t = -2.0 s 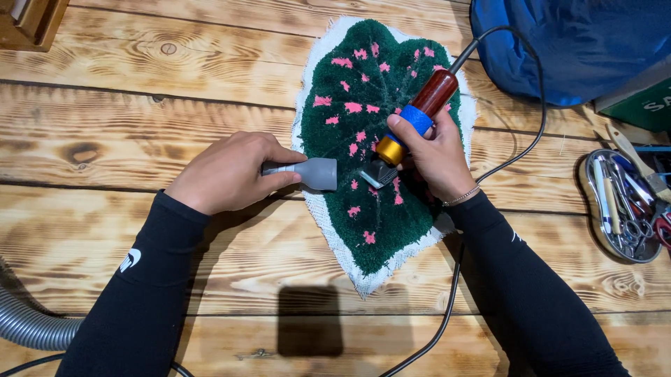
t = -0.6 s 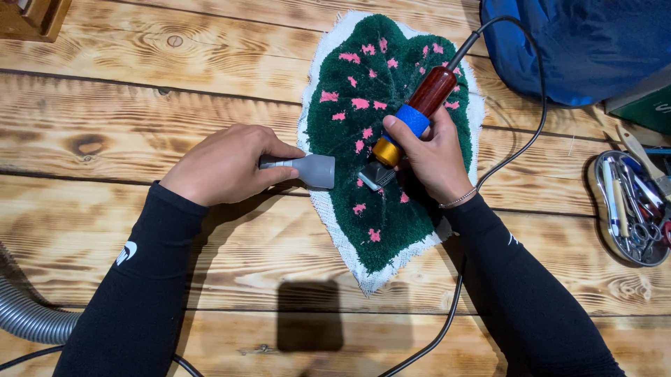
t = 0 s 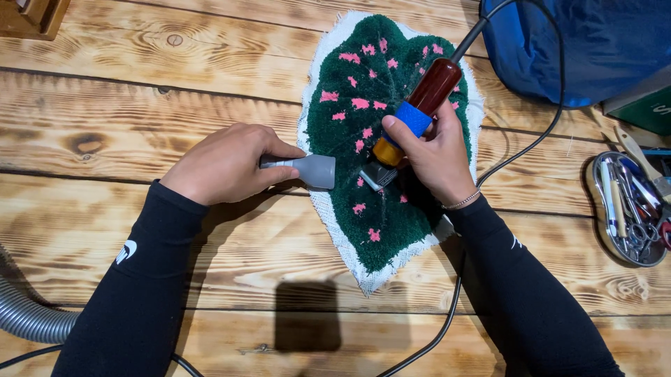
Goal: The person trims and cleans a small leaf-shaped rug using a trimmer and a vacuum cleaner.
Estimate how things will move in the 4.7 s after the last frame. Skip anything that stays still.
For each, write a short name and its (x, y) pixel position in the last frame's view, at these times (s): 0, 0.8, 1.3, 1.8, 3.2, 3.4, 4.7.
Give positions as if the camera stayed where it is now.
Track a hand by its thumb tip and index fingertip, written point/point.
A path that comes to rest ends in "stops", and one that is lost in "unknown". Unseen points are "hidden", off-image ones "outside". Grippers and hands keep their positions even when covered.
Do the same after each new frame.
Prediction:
red and gold electric trimmer with blue tape: (412, 119) (388, 136) (401, 131) (390, 136) (400, 138) (396, 139) (432, 122)
right hand: (388, 122)/(408, 100) (363, 142)/(382, 118) (378, 135)/(400, 110) (364, 141)/(383, 118) (376, 145)/(398, 117) (371, 147)/(393, 121) (424, 124)/(434, 105)

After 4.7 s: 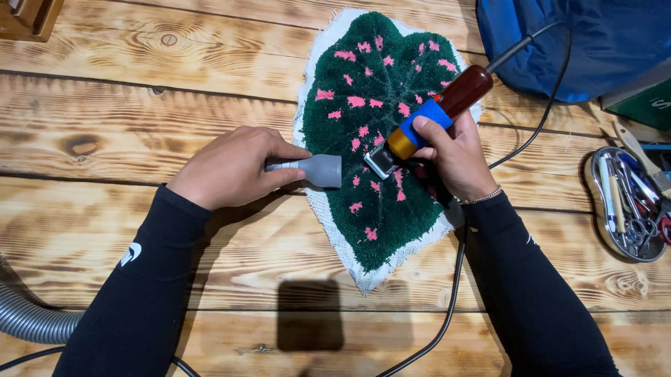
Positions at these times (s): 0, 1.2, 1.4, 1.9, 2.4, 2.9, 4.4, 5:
red and gold electric trimmer with blue tape: (429, 119) (450, 130) (452, 137) (436, 123) (429, 125) (435, 122) (421, 134) (422, 133)
gray vacuum nozzle with hose: (315, 170) (342, 167) (345, 160) (330, 175) (328, 180) (323, 178) (315, 183) (315, 182)
green leaf-shaped rug with pink spots: (382, 141) (389, 150) (392, 153) stops
left hand: (302, 177)/(305, 158) (334, 181)/(323, 168) (334, 174)/(324, 160) (318, 182)/(316, 167) (316, 187)/(317, 172) (311, 184)/(313, 170) (308, 189)/(305, 173) (305, 187)/(305, 171)
right hand: (421, 121)/(431, 103) (458, 122)/(451, 117) (461, 131)/(454, 126) (440, 127)/(439, 109) (431, 130)/(433, 105) (438, 127)/(439, 104) (424, 139)/(424, 116) (426, 135)/(426, 112)

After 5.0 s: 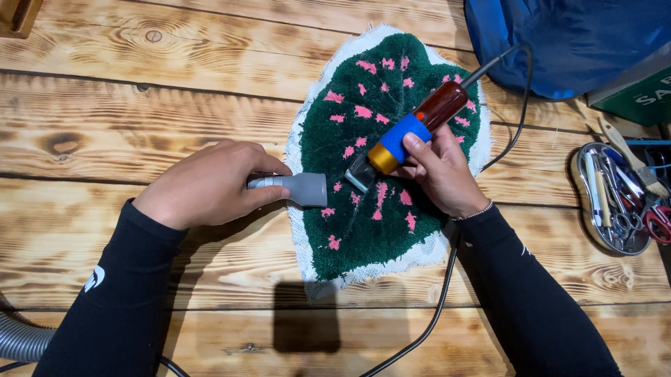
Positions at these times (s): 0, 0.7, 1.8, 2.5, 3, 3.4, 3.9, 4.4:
red and gold electric trimmer with blue tape: (408, 135) (398, 142) (390, 145) (395, 141) (379, 151) (421, 142) (439, 136) (432, 131)
gray vacuum nozzle with hose: (299, 188) (297, 191) (294, 192) (288, 202) (288, 201) (311, 164) (340, 180) (307, 214)
left hand: (288, 195)/(289, 177) (290, 196)/(289, 179) (286, 198)/(289, 182) (284, 205)/(283, 190) (283, 206)/(283, 191) (297, 181)/(298, 163) (329, 194)/(327, 177) (298, 222)/(298, 205)
right hand: (412, 138)/(412, 114) (397, 145)/(399, 123) (386, 147)/(391, 121) (388, 143)/(398, 117) (373, 151)/(381, 125) (425, 135)/(425, 127) (455, 122)/(444, 122) (439, 125)/(437, 119)

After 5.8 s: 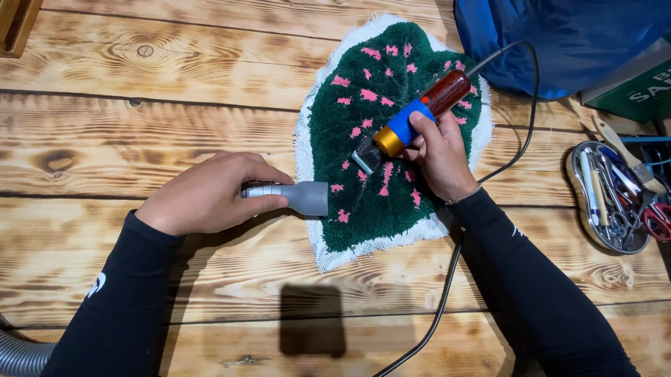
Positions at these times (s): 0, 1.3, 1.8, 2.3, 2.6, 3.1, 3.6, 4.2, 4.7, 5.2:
red and gold electric trimmer with blue tape: (412, 121) (407, 125) (398, 136) (403, 130) (397, 136) (409, 133) (396, 146) (420, 141) (404, 150) (388, 159)
gray vacuum nozzle with hose: (300, 197) (301, 200) (302, 200) (302, 203) (303, 202) (301, 207) (301, 207) (317, 197) (299, 216) (299, 216)
left hand: (285, 204)/(294, 185) (288, 209)/(297, 190) (289, 207)/(296, 189) (288, 210)/(297, 191) (288, 209)/(297, 191) (292, 213)/(295, 195) (290, 213)/(295, 195) (304, 207)/(307, 191) (291, 223)/(292, 203) (292, 222)/(296, 204)
right hand: (418, 115)/(418, 104) (395, 128)/(407, 108) (388, 139)/(399, 120) (391, 134)/(404, 112) (385, 140)/(398, 123) (397, 135)/(410, 111) (385, 151)/(399, 128) (413, 137)/(425, 126) (393, 150)/(409, 135) (377, 163)/(391, 141)

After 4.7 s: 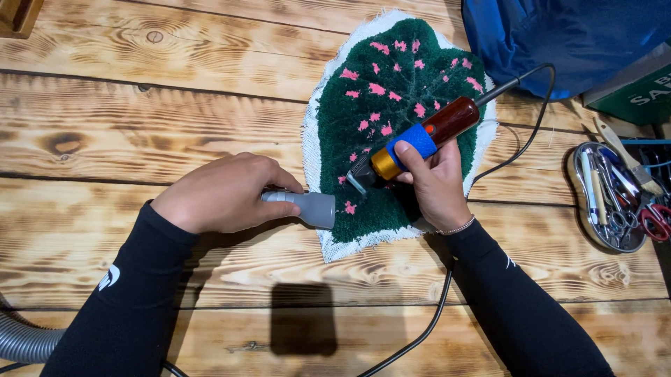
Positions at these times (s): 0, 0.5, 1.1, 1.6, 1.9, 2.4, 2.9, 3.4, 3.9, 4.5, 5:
red and gold electric trimmer with blue tape: (414, 145) (398, 154) (401, 153) (390, 161) (393, 161) (404, 153) (418, 147) (393, 161) (398, 162) (389, 176) (397, 173)
gray vacuum nozzle with hose: (308, 207) (308, 208) (296, 208) (296, 208) (296, 209) (310, 216) (314, 215) (297, 214) (302, 216) (291, 218) (291, 219)
left hand: (301, 214)/(301, 194) (302, 214)/(305, 196) (289, 215)/(291, 197) (290, 216)/(293, 198) (291, 215)/(294, 198) (300, 223)/(305, 202) (302, 223)/(305, 203) (289, 221)/(290, 201) (292, 224)/(294, 203) (282, 226)/(282, 205) (281, 225)/(281, 203)
right hand: (404, 144)/(419, 130) (387, 157)/(401, 135) (388, 158)/(403, 135) (375, 170)/(393, 141) (379, 169)/(394, 143) (390, 159)/(409, 135) (406, 147)/(426, 127) (375, 171)/(395, 143) (382, 169)/(404, 142) (371, 187)/(393, 159) (376, 183)/(400, 158)

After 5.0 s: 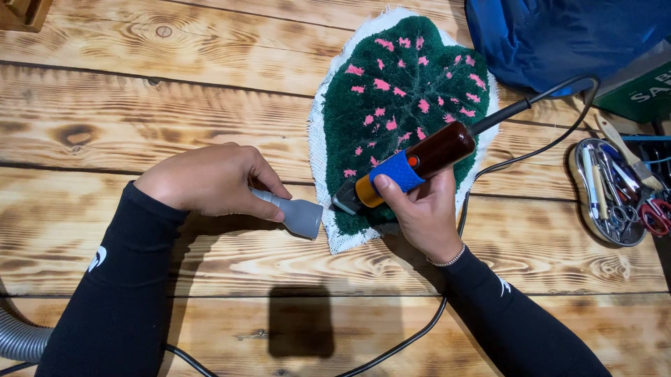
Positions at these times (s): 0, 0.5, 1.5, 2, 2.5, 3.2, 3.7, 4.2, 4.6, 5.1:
red and gold electric trimmer with blue tape: (403, 170) (388, 180) (386, 179) (441, 152) (462, 136) (421, 132) (411, 134) (411, 139) (406, 142) (386, 153)
gray vacuum nozzle with hose: (296, 215) (292, 209) (287, 205) (329, 215) (337, 194) (308, 195) (309, 195) (307, 196) (303, 197) (302, 200)
left hand: (286, 221)/(286, 199) (283, 217)/(284, 195) (279, 213)/(278, 190) (313, 228)/(316, 207) (323, 209)/(319, 189) (300, 207)/(293, 187) (300, 208)/(296, 186) (300, 207)/(293, 187) (297, 207)/(291, 188) (293, 211)/(289, 191)
right hand: (382, 180)/(406, 155) (367, 193)/(390, 163) (363, 192)/(391, 161) (435, 143)/(450, 138) (460, 123)/(464, 123) (404, 134)/(428, 106) (392, 137)/(414, 116) (389, 145)/(416, 116) (382, 150)/(409, 121) (358, 170)/(384, 125)

